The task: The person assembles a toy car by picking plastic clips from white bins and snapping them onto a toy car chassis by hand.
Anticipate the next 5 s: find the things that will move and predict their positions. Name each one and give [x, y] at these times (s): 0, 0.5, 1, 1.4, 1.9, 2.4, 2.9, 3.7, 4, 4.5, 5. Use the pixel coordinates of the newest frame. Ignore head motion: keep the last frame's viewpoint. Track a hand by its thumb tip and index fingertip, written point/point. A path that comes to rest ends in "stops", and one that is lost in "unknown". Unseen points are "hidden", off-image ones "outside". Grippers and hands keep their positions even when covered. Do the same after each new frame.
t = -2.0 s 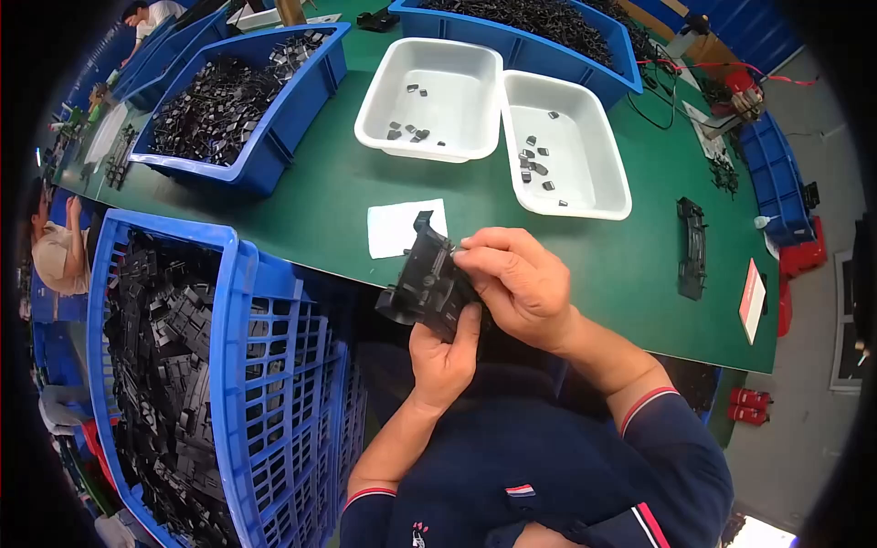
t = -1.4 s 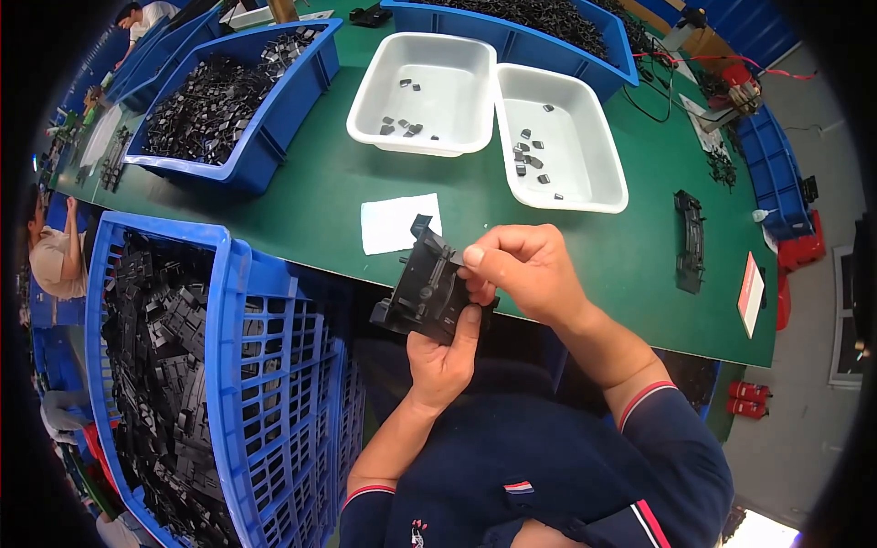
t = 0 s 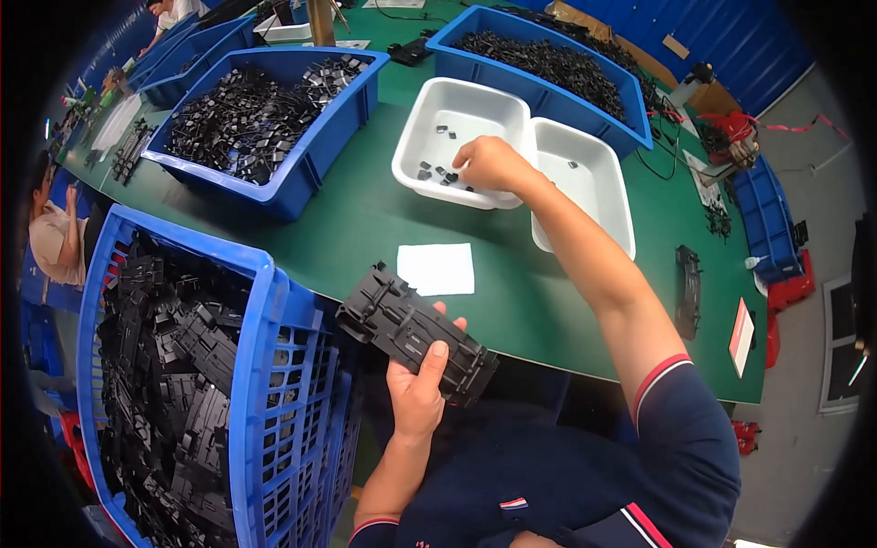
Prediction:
black toy car chassis: [417, 334] [417, 330] [430, 328] [430, 324] [433, 325] [435, 324] [393, 345] [387, 346] [392, 344] [399, 346] [402, 344]
small black plastic clip: hidden [480, 146] [461, 255] [456, 256] [481, 244] [476, 286] [422, 373] [417, 386] [421, 385] [427, 384] [428, 383]
left hand: [442, 345]/[428, 309] [441, 339]/[429, 304] [445, 328]/[435, 296] [445, 322]/[440, 293] [448, 322]/[444, 300] [462, 328]/[448, 294] [468, 371]/[451, 354] [435, 367]/[438, 350] [441, 362]/[435, 339] [423, 363]/[423, 328] [428, 359]/[424, 329]
right hand: [466, 166]/[458, 161] [477, 155]/[473, 143] [471, 255]/[467, 249] [474, 258]/[461, 254] [491, 247]/[487, 237] [488, 287]/[479, 279] [433, 365]/[431, 359] [433, 381]/[430, 372] [434, 380]/[432, 371] stops

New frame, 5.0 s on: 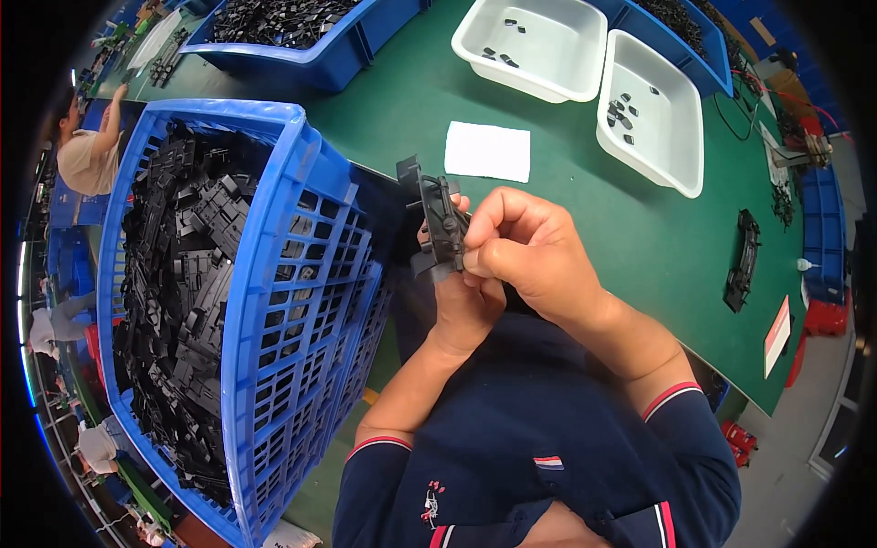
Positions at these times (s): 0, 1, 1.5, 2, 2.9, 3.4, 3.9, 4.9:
black toy car chassis: [438, 223] [435, 224] [450, 222] [447, 227] [724, 278] [728, 259] [740, 264] [734, 266]
left hand: [465, 243]/[466, 212] [500, 268]/[471, 219] [504, 272]/[487, 225] [511, 273]/[486, 217] [647, 288]/[640, 243] [609, 287]/[602, 245] [571, 287]/[572, 248] [461, 262]/[456, 231]
right hand: [474, 254]/[474, 243] [467, 246]/[476, 274] [474, 257]/[472, 274] [490, 256]/[487, 277] [725, 279]/[720, 279] [722, 255]/[733, 260] [726, 255]/[738, 260] [664, 90]/[661, 94]

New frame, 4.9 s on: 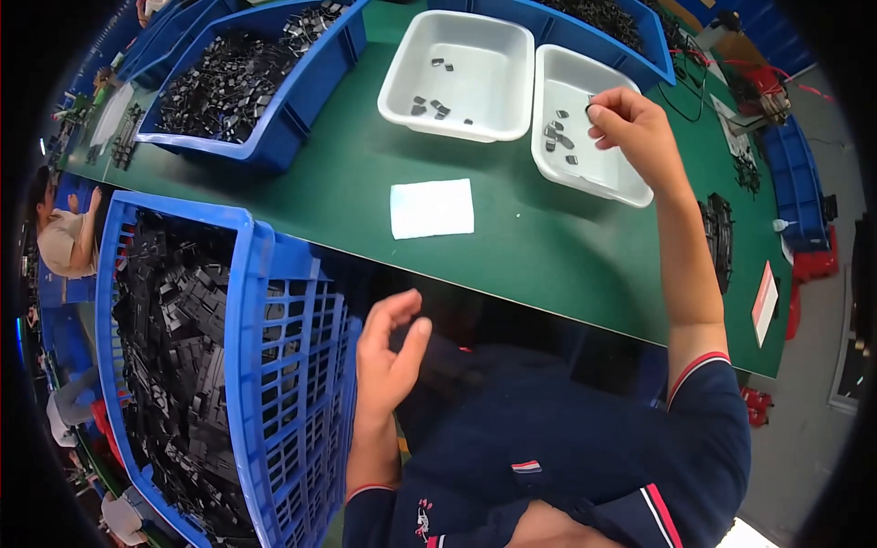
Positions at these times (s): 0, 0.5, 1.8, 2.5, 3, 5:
black toy car chassis: hidden hidden [227, 315] [283, 345] [396, 310] [381, 305]
small black plastic clip: [589, 110] [461, 206] [524, 190] [471, 195] [462, 194] [523, 285]
left hand: [423, 325]/[413, 297] [446, 273]/[426, 246] [221, 330]/[211, 333] [222, 343]/[222, 309] [399, 298]/[386, 264] [347, 285]/[397, 256]
right hand: [595, 108]/[593, 111] [468, 204]/[461, 193] [528, 194]/[528, 187] [483, 194]/[481, 184] [470, 192]/[467, 185] [527, 297]/[535, 289]

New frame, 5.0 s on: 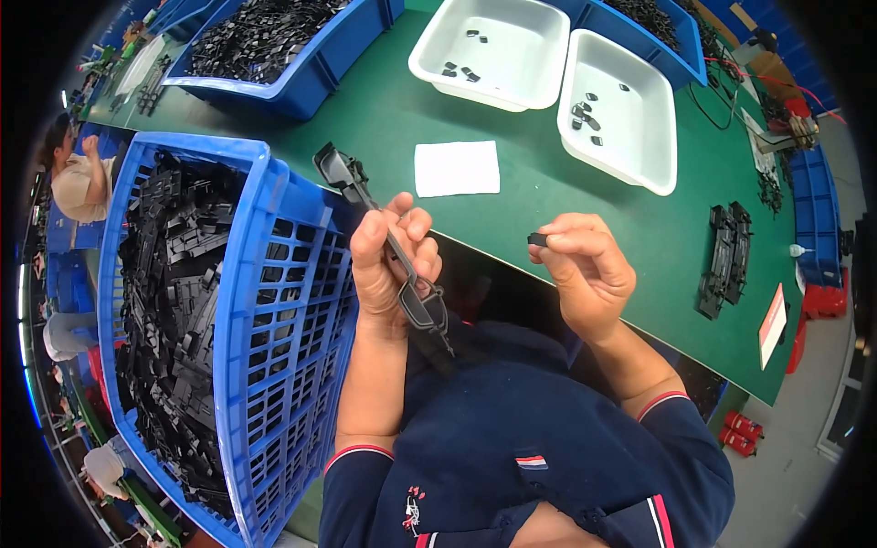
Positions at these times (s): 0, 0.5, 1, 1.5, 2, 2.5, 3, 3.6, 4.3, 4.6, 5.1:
black toy car chassis: [388, 244] [388, 235] [388, 226] [383, 225] [389, 242] [391, 239] [384, 245] [386, 238] [396, 235] [394, 235] [390, 228]
small black plastic clip: [537, 240] [495, 270] [497, 268] [500, 266] [498, 265] [487, 259] hidden hidden hidden hidden hidden
small black plastic clip: hidden hidden hidden hidden hidden hidden hidden [605, 130] [480, 157] [475, 157] [493, 207]
left hand: [356, 217]/[411, 198] [326, 209]/[403, 159] [373, 208]/[386, 146] [398, 246]/[377, 149] [430, 275]/[381, 155] [423, 276]/[386, 161] [369, 240]/[368, 183] [384, 234]/[379, 177] [391, 224]/[398, 181] [389, 222]/[396, 180] [389, 213]/[395, 171]
right hand: [541, 254]/[550, 244] [505, 281]/[507, 273] [507, 286]/[508, 276] [512, 281]/[510, 271] [511, 285]/[509, 272] [507, 284]/[505, 268] [617, 126]/[619, 115] [613, 129]/[608, 123] [488, 156]/[489, 153] [483, 155]/[481, 150] [513, 219]/[502, 207]

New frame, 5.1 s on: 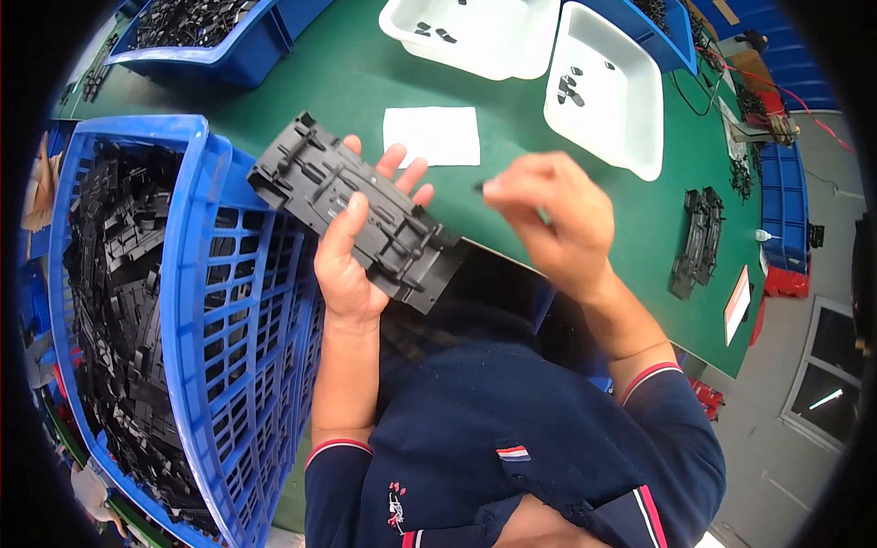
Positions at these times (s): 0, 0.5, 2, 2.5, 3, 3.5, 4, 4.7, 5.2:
black toy car chassis: [355, 211] [361, 190] [367, 196] [379, 212] [383, 218] [392, 217] [391, 216] [424, 239] [441, 240]
small black plastic clip: [481, 188] [473, 280] hidden hidden hidden hidden hidden hidden hidden
small black plastic clip: hidden hidden hidden hidden [491, 22] [469, 125] [468, 119] [474, 205] [490, 210]
left hand: [356, 193]/[360, 142] [380, 177]/[355, 107] [367, 174]/[367, 127] [378, 196]/[398, 160] [381, 198]/[398, 158] [385, 190]/[406, 159] [389, 193]/[404, 158] [480, 275]/[459, 188] [492, 282]/[475, 198]
right hand: [501, 201]/[494, 189] [480, 288]/[488, 290] [511, 232]/[508, 208] [450, 39]/[456, 35] [502, 28]/[493, 16] [477, 123]/[479, 117] [480, 120]/[477, 110] [491, 218]/[491, 211] [503, 220]/[510, 214]

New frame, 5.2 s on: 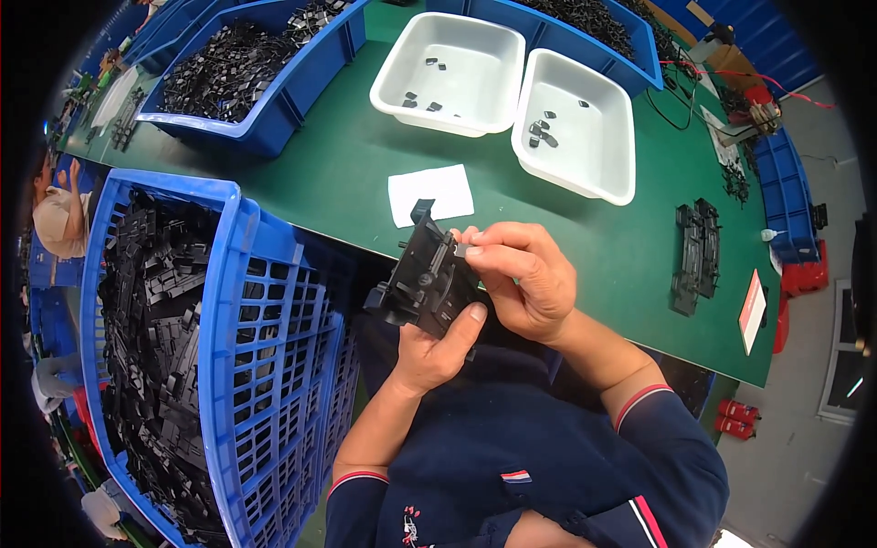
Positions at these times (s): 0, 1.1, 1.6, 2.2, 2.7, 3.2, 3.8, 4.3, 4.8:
black toy car chassis: [429, 281] [432, 283] [429, 280] [425, 279] [403, 279] [403, 282] [410, 283] stops
small black plastic clip: [462, 251] [462, 247] [459, 247] [452, 247] [436, 254] [432, 253] [439, 252] stops
left hand: [477, 314]/[453, 243] [473, 310]/[455, 249] [473, 309]/[451, 249] [468, 310]/[451, 252] [455, 315]/[435, 243] [452, 318]/[430, 253] unknown
right hand: [477, 258]/[473, 251] [475, 260]/[471, 249] [476, 263]/[473, 248] [470, 263]/[466, 249] [451, 266]/[458, 240] [453, 260]/[442, 248] [457, 264]/[449, 248] stops

